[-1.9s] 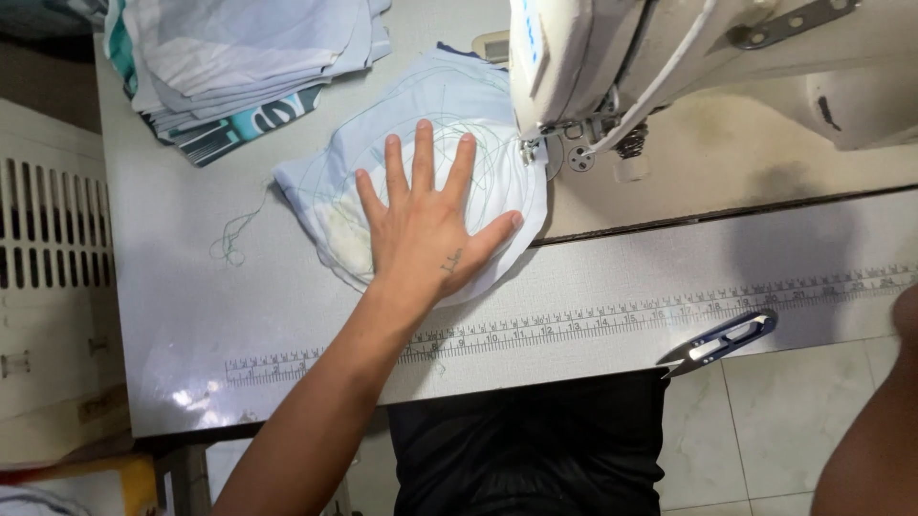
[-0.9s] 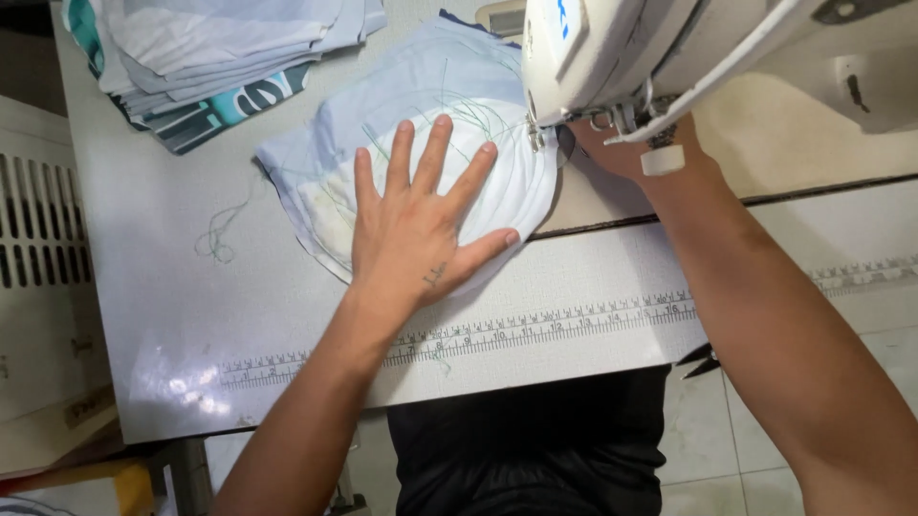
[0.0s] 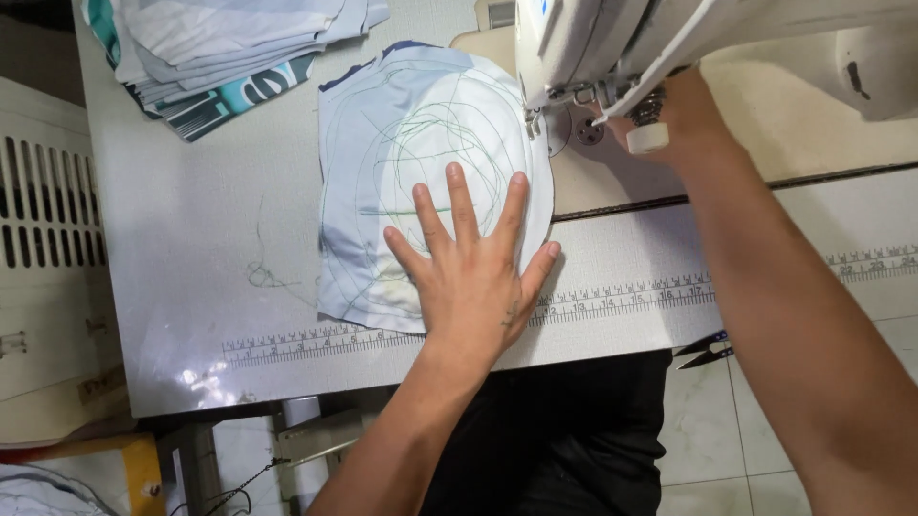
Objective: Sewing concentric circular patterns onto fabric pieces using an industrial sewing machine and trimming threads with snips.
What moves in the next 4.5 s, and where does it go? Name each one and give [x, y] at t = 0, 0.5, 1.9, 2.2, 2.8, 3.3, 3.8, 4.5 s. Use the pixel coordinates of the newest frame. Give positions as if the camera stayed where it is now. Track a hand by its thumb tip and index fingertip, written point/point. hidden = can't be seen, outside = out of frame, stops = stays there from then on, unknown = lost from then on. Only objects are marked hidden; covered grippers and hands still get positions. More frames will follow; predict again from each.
round pale blue stitched fabric piece: [430, 186] [436, 179] [416, 181] [416, 177] [416, 166] [414, 159] [419, 151] [417, 169]
dark blue thread snips: [709, 348] [711, 301] [734, 131] stops
left hand: [558, 249]/[519, 174] [534, 238]/[518, 152] [546, 217]/[500, 141] [549, 208]/[499, 136] [544, 205]/[502, 133] [538, 213]/[503, 146] [526, 219]/[521, 136] [523, 209]/[498, 135]
right hand: [581, 101]/[570, 96] [713, 259]/[716, 214] [740, 74]/[746, 67] stops

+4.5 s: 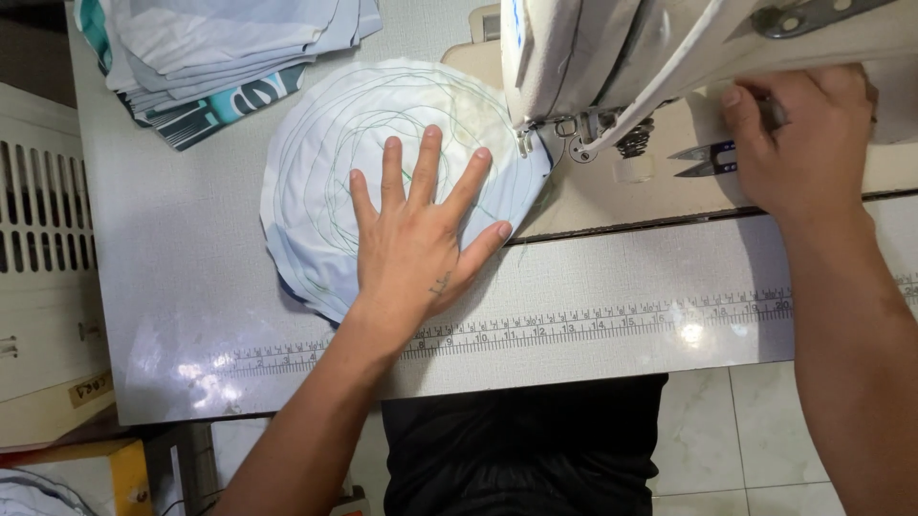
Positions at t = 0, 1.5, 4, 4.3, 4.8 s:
round pale blue stitched fabric piece: [399, 183] [433, 207] [433, 235] [430, 240] [424, 252]
left hand: [507, 226]/[483, 150] [575, 347]/[536, 260] [546, 394]/[528, 323] [533, 357]/[509, 310] [440, 179]/[442, 185]
right hand: [735, 91]/[741, 77] [536, 228]/[532, 185] outside/[917, 237] [804, 179]/[784, 146] [718, 168]/[704, 139]

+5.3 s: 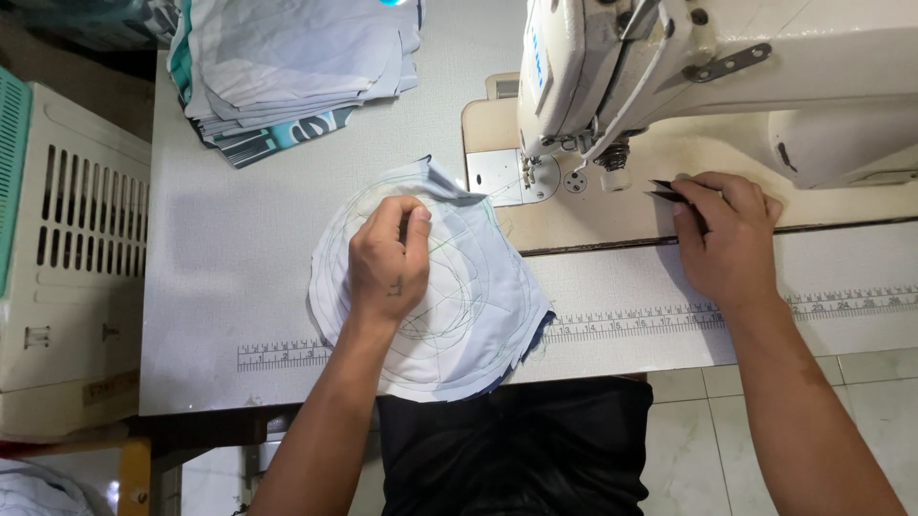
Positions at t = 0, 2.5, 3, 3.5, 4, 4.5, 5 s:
round pale blue stitched fabric piece: [427, 281] [294, 288] [256, 292] [296, 251] stops
dark blue thread snips: [680, 198] [709, 204] [697, 206] [530, 259] [472, 197] [458, 146] [455, 133]
left hand: [417, 212]/[421, 217] [333, 246]/[294, 202] [275, 246]/[237, 213] [453, 186]/[454, 188] [443, 176]/[444, 187] [444, 104]/[438, 115] [446, 112]/[439, 120]
right hand: [680, 206]/[674, 183] [833, 215]/[833, 214] [691, 217]/[699, 191] [536, 244]/[535, 232] [479, 216]/[476, 174] [456, 174]/[464, 125] [452, 149]/[454, 120]

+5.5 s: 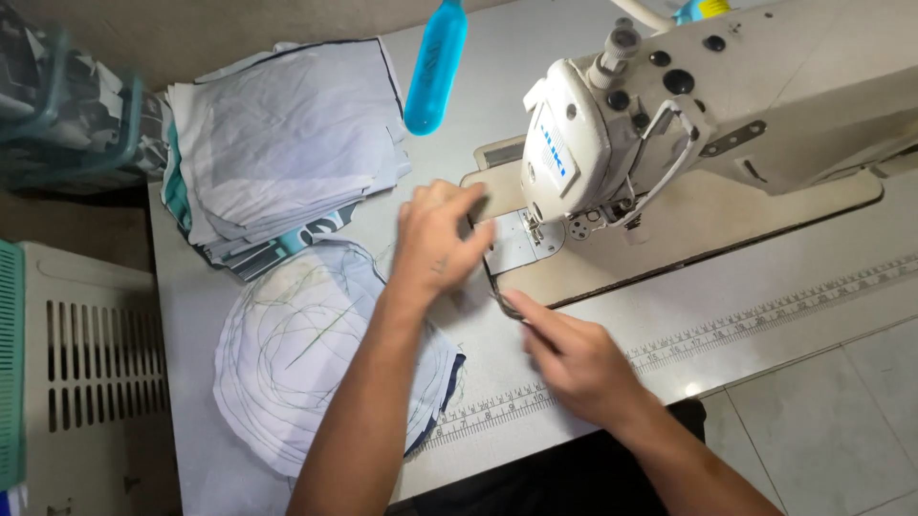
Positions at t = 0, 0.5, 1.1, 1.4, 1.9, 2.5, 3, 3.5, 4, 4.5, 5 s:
round pale blue stitched fabric piece: [324, 355] [324, 355] [340, 358] [358, 373] [368, 377] [422, 409] [429, 412] [437, 414] [446, 411] [465, 397] [456, 395]
dark blue thread snips: [512, 308] [743, 286] [739, 293] [741, 282] [732, 291] [521, 390] [522, 390] [519, 387] [517, 388] [666, 358] [583, 408]
left hand: [498, 226]/[487, 190] [474, 174]/[474, 180] [401, 292]/[362, 246] [430, 376]/[379, 337] [404, 317]/[411, 320] [462, 374]/[471, 380] [472, 379]/[479, 383] [487, 385]/[492, 384] [481, 386]/[487, 368] [236, 422]/[158, 429] [535, 352]/[528, 351]
right hand: [531, 334]/[511, 292] [735, 299]/[743, 261] [726, 291]/[734, 261] [734, 286]/[732, 264] [721, 295]/[724, 275] [521, 405]/[507, 372] [524, 404]/[521, 365] [517, 401]/[513, 366] [521, 401]/[513, 370] [642, 365]/[642, 340] [568, 419]/[563, 384]

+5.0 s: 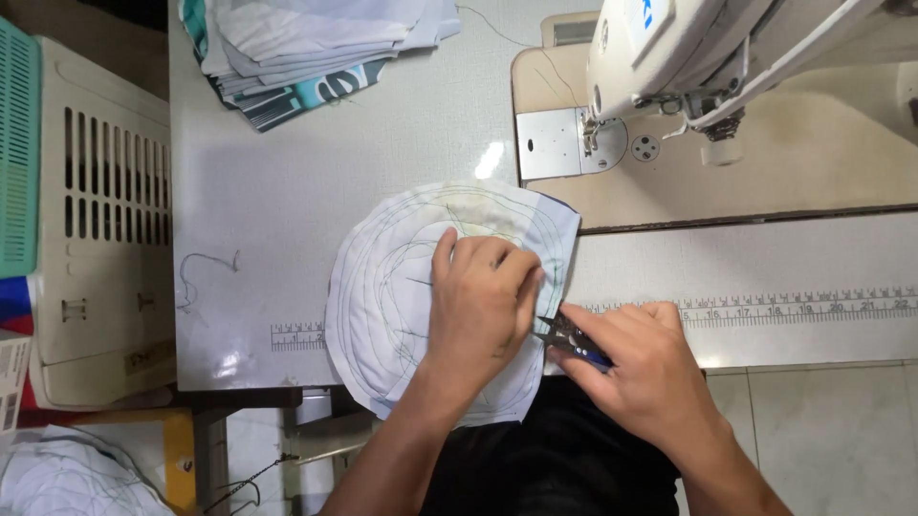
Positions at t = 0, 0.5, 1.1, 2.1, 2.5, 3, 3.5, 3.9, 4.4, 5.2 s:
dark blue thread snips: [577, 344] [606, 315] [594, 290] [577, 291] [580, 295] [581, 288] [573, 282] [606, 290] [577, 291] [532, 293]
left hand: [540, 272]/[533, 269] [525, 260]/[525, 265] [534, 258]/[534, 259] [536, 264]/[539, 268] [534, 262]/[537, 268] [534, 262]/[536, 269] [534, 262]/[536, 268] [445, 258]/[453, 262] [453, 290]/[443, 261] [468, 273]/[471, 273]
right hand: [557, 351]/[563, 314] [581, 324]/[585, 278] [583, 299]/[587, 265] [570, 298]/[575, 270] [575, 305]/[581, 276] [575, 298]/[578, 270] [567, 290]/[571, 263] [600, 290]/[600, 270] [565, 306]/[569, 270] [525, 301]/[521, 275]

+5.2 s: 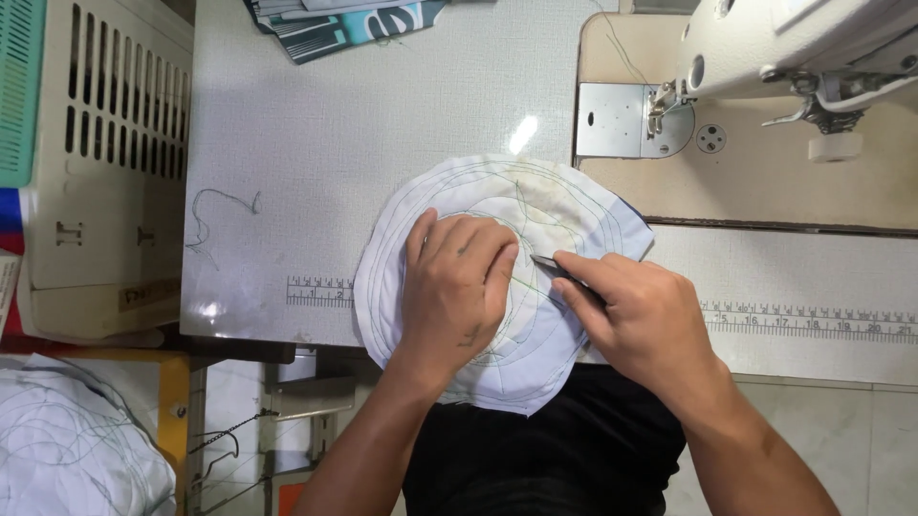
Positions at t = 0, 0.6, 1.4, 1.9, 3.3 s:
dark blue thread snips: [568, 277] [602, 284] [665, 315] [637, 360] [621, 345]
left hand: [509, 248]/[511, 248] [485, 270]/[484, 271] [584, 344]/[574, 351] [573, 333]/[571, 341] [573, 334]/[569, 343]
right hand: [561, 284]/[558, 257] [589, 289]/[601, 263] [639, 309]/[639, 299] [626, 371]/[622, 324] [615, 350]/[640, 351]

